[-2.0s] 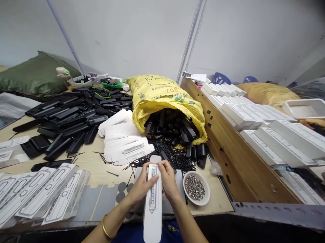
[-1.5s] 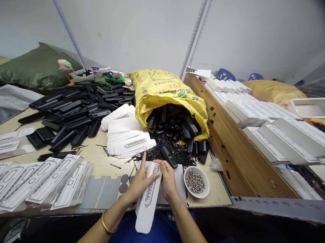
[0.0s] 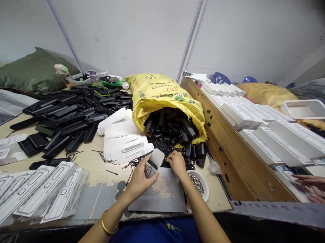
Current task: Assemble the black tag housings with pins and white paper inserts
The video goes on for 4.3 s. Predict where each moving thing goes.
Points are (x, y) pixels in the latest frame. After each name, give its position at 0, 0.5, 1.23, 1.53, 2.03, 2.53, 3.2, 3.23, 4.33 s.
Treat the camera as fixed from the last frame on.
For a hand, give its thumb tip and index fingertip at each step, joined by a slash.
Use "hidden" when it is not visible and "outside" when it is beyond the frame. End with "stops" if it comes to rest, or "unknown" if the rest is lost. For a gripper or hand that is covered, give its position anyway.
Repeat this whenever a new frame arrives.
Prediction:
white printed paper box: (152, 165) (157, 164) (153, 169) (138, 167) (75, 192) stops
left hand: (156, 172)/(152, 154) (161, 170)/(155, 150) (159, 176)/(152, 157) (141, 171)/(136, 160) (77, 161)/(68, 153) (152, 127)/(151, 122) (144, 154)/(145, 156) (143, 153)/(145, 157) (142, 156)/(144, 157)
right hand: (167, 159)/(168, 162) (168, 155)/(168, 150) (155, 171)/(151, 165) (164, 173)/(162, 163) (187, 175)/(185, 179) (190, 172)/(188, 172) (163, 171)/(164, 170) (164, 171)/(164, 171) (161, 176)/(161, 179)

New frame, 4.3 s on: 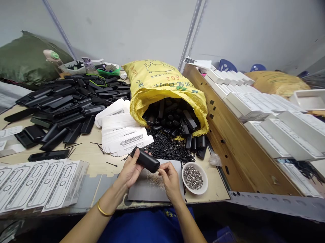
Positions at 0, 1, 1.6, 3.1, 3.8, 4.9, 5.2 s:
black plastic housing: (145, 160) (159, 150) (159, 150) (161, 155) (141, 156) hidden hidden
white printed paper box: (133, 140) (132, 138) (136, 151) (139, 156) (138, 157) (141, 157) (144, 159)
left hand: (140, 149)/(142, 150) (133, 145)/(132, 138) (144, 141)/(148, 138) (143, 163)/(137, 150) (145, 165)/(139, 147) (153, 165)/(145, 146) (155, 165)/(146, 146)
right hand: (160, 168)/(160, 171) (147, 142)/(147, 142) (151, 129)/(151, 130) (165, 157)/(156, 154) (177, 174)/(172, 175) (149, 160)/(147, 154) (151, 158)/(149, 152)

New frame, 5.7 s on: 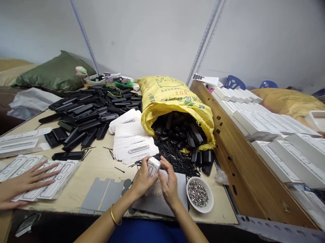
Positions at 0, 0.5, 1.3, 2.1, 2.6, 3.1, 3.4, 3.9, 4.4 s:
white printed paper box: (153, 167) (72, 182) (79, 178) (79, 178) (79, 178) (79, 178) (79, 178) hidden hidden
black plastic housing: hidden hidden (162, 125) (152, 159) (157, 157) (155, 156) (160, 160) stops
white printed paper box: hidden hidden hidden hidden (141, 149) (141, 149) (139, 147) (147, 169) (153, 186)
left hand: (156, 172)/(150, 157) (90, 168)/(89, 158) (159, 129)/(161, 128) (153, 159)/(154, 156) (157, 164)/(154, 157) (154, 161)/(154, 152) (139, 152)/(139, 142) (155, 155)/(156, 151) (159, 165)/(150, 154)
right hand: (162, 173)/(160, 164) (194, 182)/(191, 183) (193, 172)/(193, 172) (164, 172)/(161, 173) (169, 172)/(169, 173) (158, 153)/(157, 155) (151, 151)/(152, 150) (161, 148)/(163, 146) (162, 155)/(161, 157)

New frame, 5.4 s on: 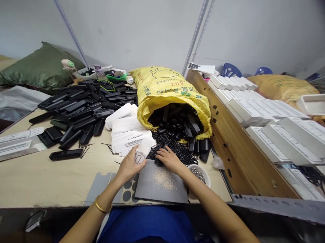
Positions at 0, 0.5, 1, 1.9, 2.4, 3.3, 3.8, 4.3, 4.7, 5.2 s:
black plastic housing: (160, 158) (167, 146) (155, 156) hidden hidden hidden hidden hidden hidden hidden
white printed paper box: (142, 153) (150, 161) (155, 156) (154, 158) (152, 158) (85, 175) stops
black plastic housing: hidden hidden hidden hidden hidden hidden (148, 149) (147, 155) (148, 155) (143, 153)
left hand: (145, 159)/(139, 146) (154, 166)/(155, 149) (159, 162)/(154, 144) (161, 162)/(151, 145) (155, 160)/(148, 147) (167, 112)/(167, 111) (149, 143)/(151, 143) (146, 149)/(151, 149) (147, 150)/(150, 149) (146, 155)/(145, 151)
right hand: (164, 158)/(156, 157) (169, 145)/(172, 134) (167, 151)/(170, 153) (156, 154)/(153, 153) (158, 163)/(157, 152) (192, 166)/(191, 167) (167, 156)/(166, 156) (163, 162)/(160, 163) (165, 161)/(162, 162) (167, 165)/(167, 165)

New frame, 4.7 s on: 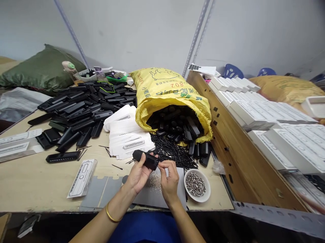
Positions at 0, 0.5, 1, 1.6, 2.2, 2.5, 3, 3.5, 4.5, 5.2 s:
black plastic housing: (146, 159) (139, 158) (151, 154) (156, 155) (156, 155) (156, 155) (156, 155) (168, 142) (154, 159) hidden
white printed paper box: hidden (133, 145) (133, 145) (135, 161) (145, 176) (147, 184) (146, 181) (145, 163) (154, 159) (149, 162)
left hand: (145, 154)/(148, 152) (143, 160)/(142, 155) (151, 155)/(150, 148) (143, 150)/(148, 154) (152, 157)/(143, 147) (154, 164)/(141, 148) (147, 181)/(146, 163) (147, 170)/(146, 154) (159, 164)/(152, 146) (157, 165)/(149, 149)
right hand: (162, 166)/(159, 167) (165, 169)/(165, 170) (154, 150)/(153, 152) (150, 141)/(153, 143) (154, 150)/(153, 151) (154, 150)/(153, 155) (151, 161)/(148, 162) (166, 143)/(172, 131) (163, 153)/(161, 149) (154, 159)/(150, 158)

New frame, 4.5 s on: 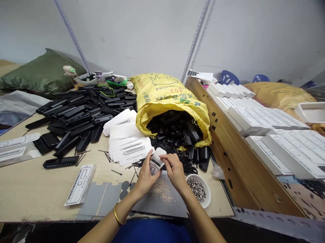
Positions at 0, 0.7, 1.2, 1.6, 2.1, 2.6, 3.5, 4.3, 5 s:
white printed paper box: (155, 164) (151, 167) (93, 192) (94, 187) (94, 184) stops
black plastic housing: hidden hidden hidden hidden hidden hidden (155, 159) (147, 164) (153, 154)
left hand: (160, 169)/(153, 151) (158, 170)/(150, 154) (105, 174)/(97, 171) (104, 180)/(93, 169) (143, 146)/(144, 141) unknown
right hand: (164, 159)/(162, 154) (155, 165)/(151, 163) (134, 181)/(132, 178) (140, 175)/(138, 166) (159, 173)/(157, 168) (179, 169)/(176, 167) (174, 176)/(174, 177) (162, 174)/(162, 176) (148, 150)/(147, 149)

